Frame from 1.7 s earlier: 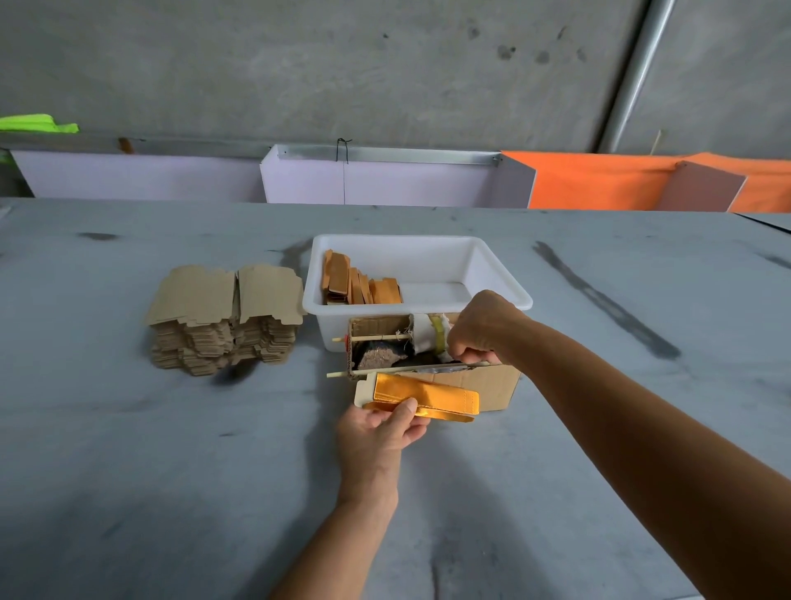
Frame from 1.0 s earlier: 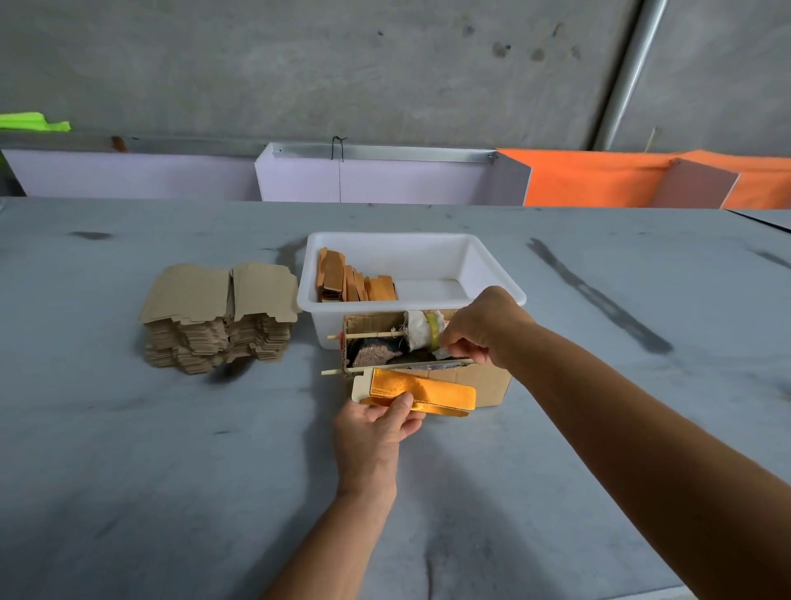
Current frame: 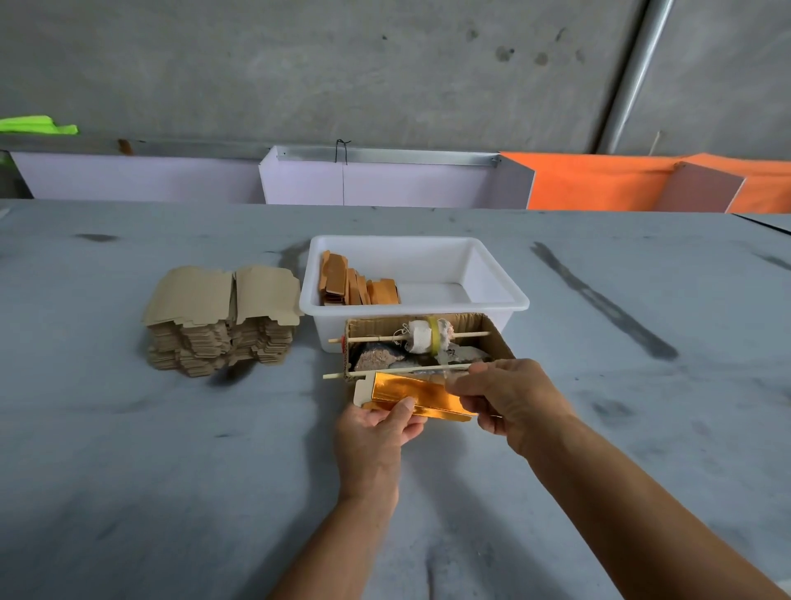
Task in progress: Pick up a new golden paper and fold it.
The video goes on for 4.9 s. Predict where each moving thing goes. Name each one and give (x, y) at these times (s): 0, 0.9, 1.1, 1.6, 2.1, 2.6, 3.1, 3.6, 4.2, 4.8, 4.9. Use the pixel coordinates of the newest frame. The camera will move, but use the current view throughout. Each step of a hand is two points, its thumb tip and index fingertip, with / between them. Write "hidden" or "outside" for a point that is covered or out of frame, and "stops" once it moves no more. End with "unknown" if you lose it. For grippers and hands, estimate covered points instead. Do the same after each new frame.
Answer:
golden paper carton blank: (418, 396) (417, 392) (417, 398) (420, 411) (419, 418) (419, 419) (419, 421) (419, 416) (421, 419) (426, 411) (428, 409)
left hand: (409, 397)/(405, 392) (408, 397)/(403, 393) (411, 403)/(411, 404) (414, 418)/(410, 407) (413, 423)/(411, 412) (413, 425)/(412, 415) (412, 429)/(414, 418) (422, 426)/(412, 413) (423, 427)/(414, 418) (419, 413)/(398, 410) (419, 409)/(394, 407)
right hand: (439, 386)/(461, 382) (456, 403)/(468, 399) (441, 430)/(451, 424) (422, 446)/(429, 435) (423, 450)/(424, 433) (419, 454)/(417, 434) (419, 454)/(415, 433) (424, 453)/(412, 430) (425, 456)/(421, 438) (424, 447)/(455, 431) (424, 445)/(462, 434)

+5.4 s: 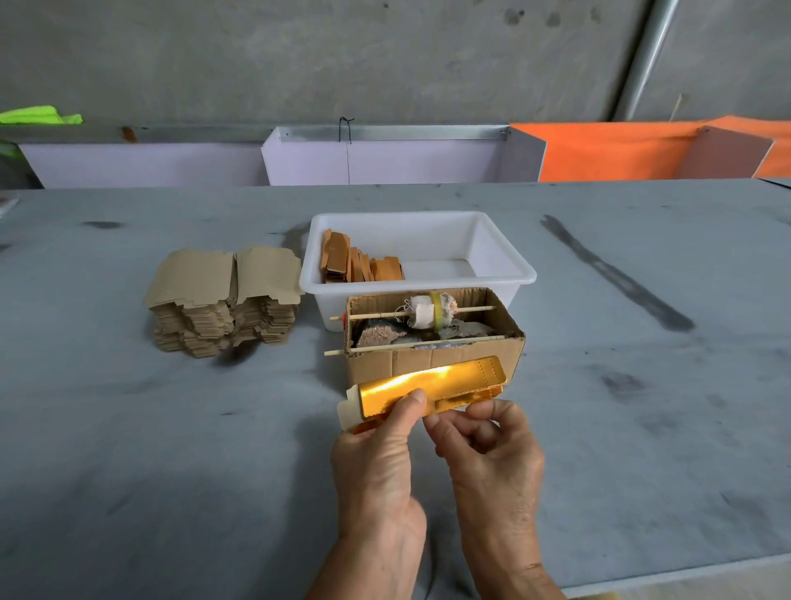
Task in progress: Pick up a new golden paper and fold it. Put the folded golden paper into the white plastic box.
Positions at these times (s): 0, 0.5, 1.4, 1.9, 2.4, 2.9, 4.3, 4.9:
golden paper carton blank: (425, 388) (427, 403) (448, 409) (451, 414) (438, 413) (424, 356) (403, 273) hidden
left hand: (417, 389)/(403, 395) (423, 402)/(407, 405) (439, 423)/(428, 409) (426, 414)/(422, 412) (399, 410)/(401, 418) (381, 385)/(386, 381) (340, 328)/(353, 323) (321, 330)/(335, 331)
right hand: (424, 414)/(459, 410) (429, 430)/(440, 426) (440, 423)/(461, 428) (447, 415)/(458, 423) (469, 409)/(466, 417) (417, 389)/(411, 394) (397, 273)/(396, 269) (256, 275)/(264, 246)

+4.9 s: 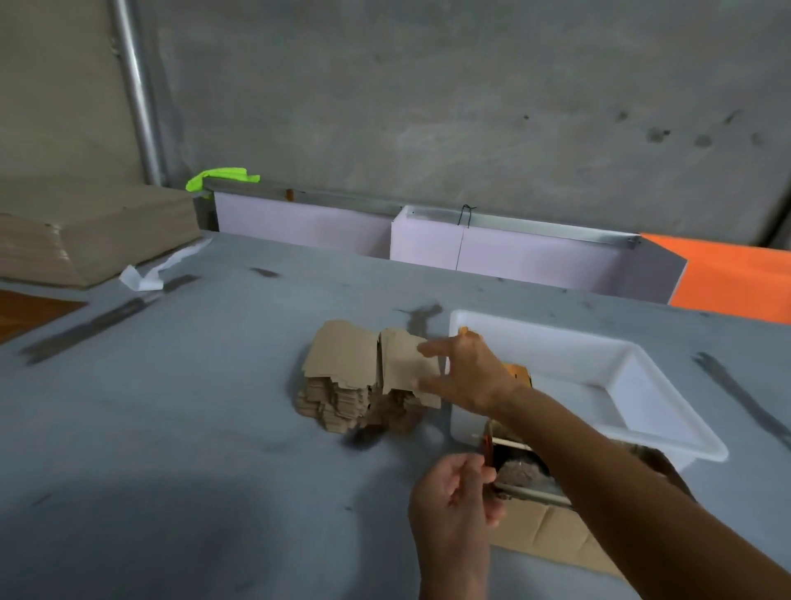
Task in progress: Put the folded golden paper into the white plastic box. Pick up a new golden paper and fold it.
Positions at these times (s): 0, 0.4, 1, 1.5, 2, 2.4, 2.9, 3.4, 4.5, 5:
golden paper carton blank: (409, 362) (406, 357) (409, 368) (486, 409) (568, 533) (587, 572) outside outside outside outside
left hand: (471, 455)/(489, 463) (433, 465)/(448, 460) (420, 474)/(437, 473) (466, 433)/(462, 427) (528, 507)/(545, 515) (542, 554)/(549, 544) outside outside outside outside
right hand: (411, 373)/(419, 342) (410, 386)/(407, 384) (456, 397)/(448, 397) (527, 421)/(539, 444) (649, 549)/(640, 546) (668, 596)/(655, 597) outside outside outside outside

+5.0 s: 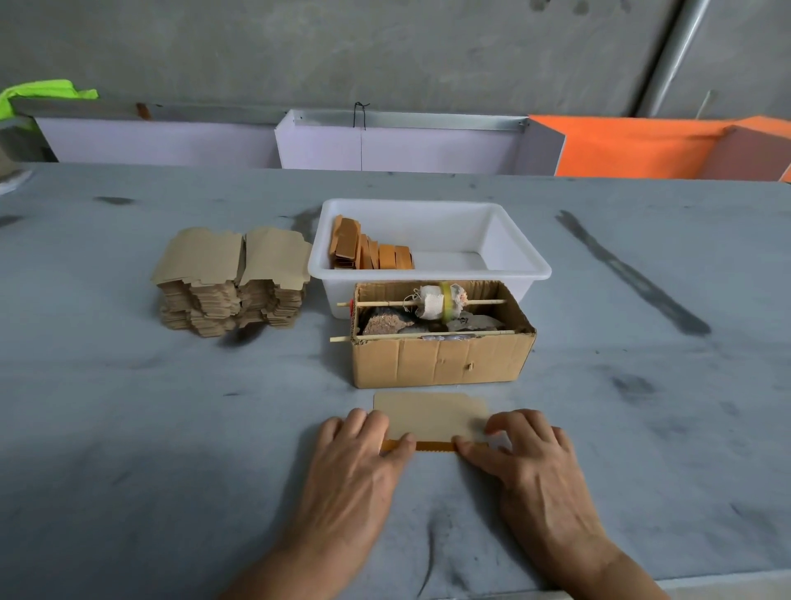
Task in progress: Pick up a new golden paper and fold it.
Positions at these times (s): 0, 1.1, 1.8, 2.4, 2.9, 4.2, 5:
golden paper carton blank: (431, 422) (428, 442) (425, 453) (421, 454) (424, 457) (428, 458) (419, 437)
left hand: (386, 465)/(407, 455) (403, 431)/(388, 398) (409, 442)/(406, 403) (404, 414)/(408, 415) (378, 464)/(379, 471) (398, 422)/(390, 422) (428, 476)/(413, 418)
right hand: (501, 474)/(464, 446) (455, 420)/(443, 389) (453, 405)/(430, 381) (447, 416)/(443, 418) (463, 447)/(458, 450) (483, 450)/(458, 431) (469, 455)/(470, 467)

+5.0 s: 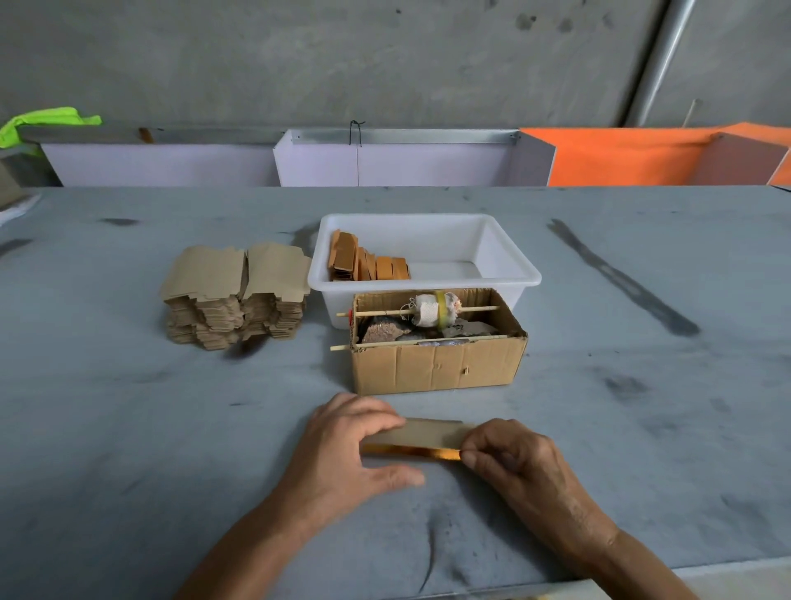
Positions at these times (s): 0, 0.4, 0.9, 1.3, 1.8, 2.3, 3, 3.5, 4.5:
golden paper carton blank: (418, 439) (424, 420) (418, 427) (418, 430) (422, 407) (430, 412) (424, 446) stops
left hand: (426, 475)/(412, 421) (388, 431)/(388, 403) (386, 423)/(371, 404) (381, 438)/(370, 418) (384, 400)/(383, 398) (388, 431)/(391, 414) (403, 451)/(394, 434) (402, 449)/(374, 419) (405, 450)/(382, 433)
right hand: (466, 455)/(467, 467) (470, 430)/(467, 404) (460, 425)/(463, 400) (464, 432)/(464, 413) (468, 404)/(469, 410) (463, 431)/(473, 438) (463, 453)/(461, 434) (460, 450)/(468, 408) (461, 449)/(468, 437)

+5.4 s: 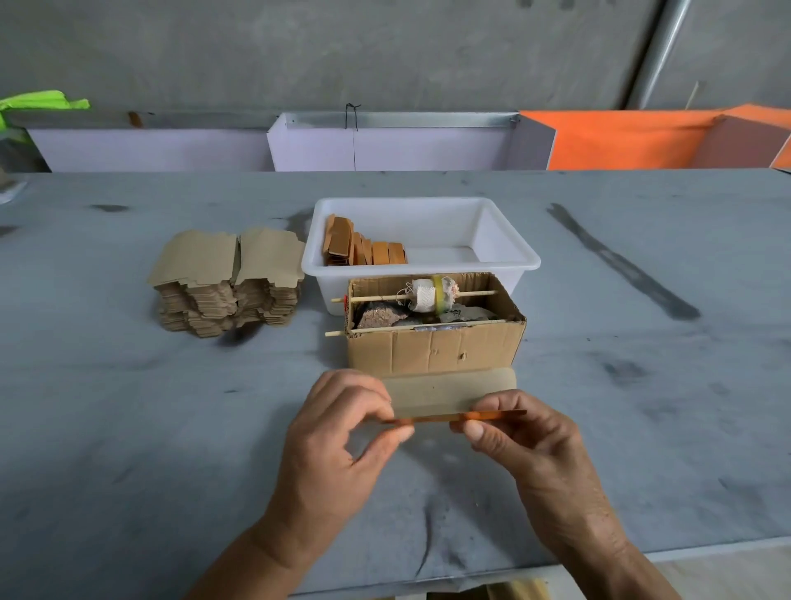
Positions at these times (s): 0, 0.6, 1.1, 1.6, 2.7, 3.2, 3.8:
golden paper carton blank: (445, 397) (421, 432) (427, 415) (433, 409) (439, 404) (442, 408) (435, 397)
left hand: (406, 419)/(384, 419) (403, 395)/(432, 416) (418, 420)/(428, 394) (420, 422)/(429, 390) (460, 436)/(433, 407) (432, 432)/(427, 399) (429, 410)/(415, 398)
right hand: (468, 439)/(473, 418) (452, 466)/(452, 438) (460, 426)/(465, 395) (460, 425)/(460, 415) (465, 406)/(466, 405) (448, 420)/(451, 416) (446, 405)/(459, 413)

